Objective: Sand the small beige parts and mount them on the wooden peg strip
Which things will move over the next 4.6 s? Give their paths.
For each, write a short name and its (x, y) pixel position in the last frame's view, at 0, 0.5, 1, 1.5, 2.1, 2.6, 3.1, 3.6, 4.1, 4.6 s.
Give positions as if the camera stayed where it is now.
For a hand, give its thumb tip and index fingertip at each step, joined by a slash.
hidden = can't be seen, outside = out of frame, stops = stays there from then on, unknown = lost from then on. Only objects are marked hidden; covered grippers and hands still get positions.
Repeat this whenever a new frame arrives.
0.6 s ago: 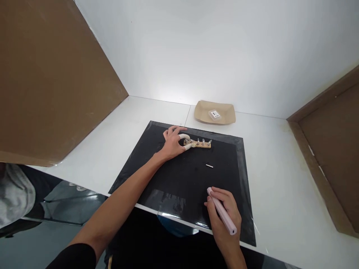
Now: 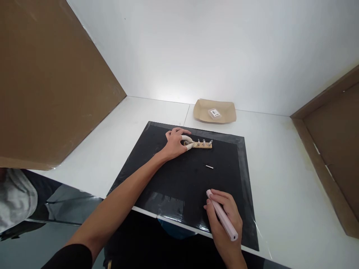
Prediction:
small beige peg with clear tip: (193, 143) (192, 144) (194, 176) (191, 179) (186, 184) (189, 184) (190, 185) (190, 184) (188, 182) (194, 180)
left hand: (191, 145)/(191, 145) (192, 144)/(192, 146) (191, 174)/(191, 175) (190, 180)/(191, 175) (185, 188)/(192, 172) (189, 186)/(194, 173) (189, 186)/(193, 175) (190, 186)/(192, 176) (188, 183)/(191, 177) (191, 177)/(193, 177)

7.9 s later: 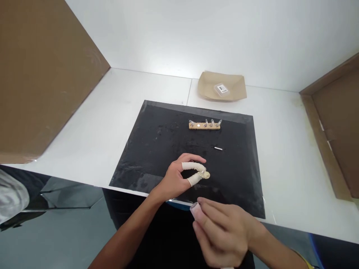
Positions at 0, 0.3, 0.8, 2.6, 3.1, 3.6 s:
pink pen-shaped sanding tool: (210, 235) (282, 203) (248, 206) (229, 221) (258, 204) (279, 190)
right hand: (229, 189)/(224, 187) (229, 187)/(229, 184) (225, 183)/(228, 174) (212, 182)/(214, 180) (211, 178)/(216, 184) (229, 180)/(227, 175)

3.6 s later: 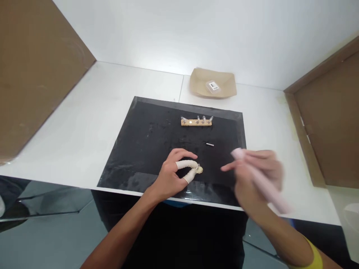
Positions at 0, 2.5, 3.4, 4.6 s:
pink pen-shaped sanding tool: (260, 181) (227, 210) (249, 201) (223, 195)
small beige peg with clear tip: (199, 169) (199, 172) (200, 171) (193, 150)
left hand: (193, 169)/(198, 170) (197, 170)/(198, 171) (197, 170)/(198, 172) (189, 150)/(191, 150)
right hand: (217, 175)/(215, 170) (218, 182)/(217, 183) (230, 166)/(222, 171) (210, 179)/(209, 175)

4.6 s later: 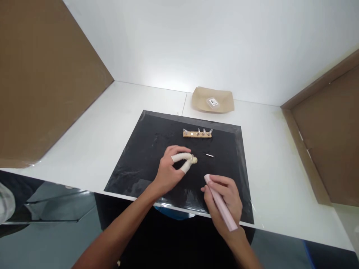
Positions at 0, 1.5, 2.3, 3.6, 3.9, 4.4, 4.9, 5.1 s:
pink pen-shaped sanding tool: (221, 203) (210, 205) (210, 204) (218, 202) (219, 189) (236, 130) (230, 127) (231, 125)
small beige peg with clear tip: (194, 159) (193, 133) stops
left hand: (190, 158)/(192, 158) (190, 137)/(189, 124) (186, 135)/(186, 132) (182, 136)/(185, 131) (182, 138)/(185, 134) (182, 138)/(185, 135) (183, 131)/(182, 128) (183, 128)/(182, 127)
right hand: (209, 187)/(208, 183) (201, 192)/(197, 188) (201, 191)/(199, 187) (204, 191)/(204, 185) (205, 183)/(205, 179) (222, 126)/(226, 122) (218, 125)/(226, 124) (219, 124)/(228, 123)

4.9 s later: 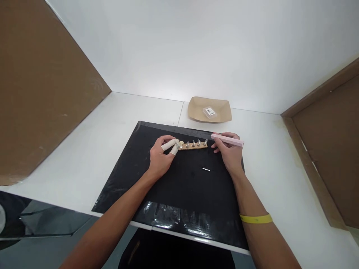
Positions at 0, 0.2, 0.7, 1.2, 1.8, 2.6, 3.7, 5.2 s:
pink pen-shaped sanding tool: (227, 140) (228, 138) (229, 137) (228, 137) (228, 138) (256, 240) hidden (241, 264)
small beige peg with clear tip: (181, 144) (178, 140) (180, 128) (178, 130) (180, 131) (204, 196) (204, 197) (196, 202)
left hand: (177, 144)/(177, 141) (177, 141)/(176, 140) (180, 130)/(180, 128) (177, 131)/(178, 127) (178, 132)/(179, 129) (203, 196)/(206, 197) (205, 197)/(209, 199) (196, 206)/(202, 204)
right hand: (214, 138)/(222, 135) (215, 137)/(225, 135) (216, 136)/(225, 135) (215, 137)/(224, 135) (216, 138)/(224, 133) (218, 213)/(219, 210) unknown

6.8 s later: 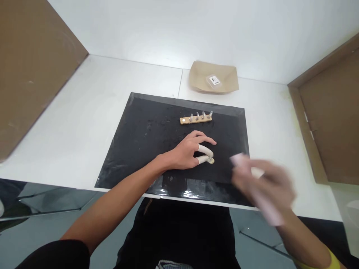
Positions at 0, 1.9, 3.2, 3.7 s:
pink pen-shaped sanding tool: (256, 190) (215, 220) (269, 195) (249, 201)
small beige peg with clear tip: (211, 160) (209, 164) (208, 166) (207, 166)
left hand: (209, 157)/(212, 162) (208, 165)/(212, 164) stops
right hand: (240, 183)/(236, 170) (213, 195)/(214, 182) (239, 178)/(238, 172) (236, 175)/(233, 168)

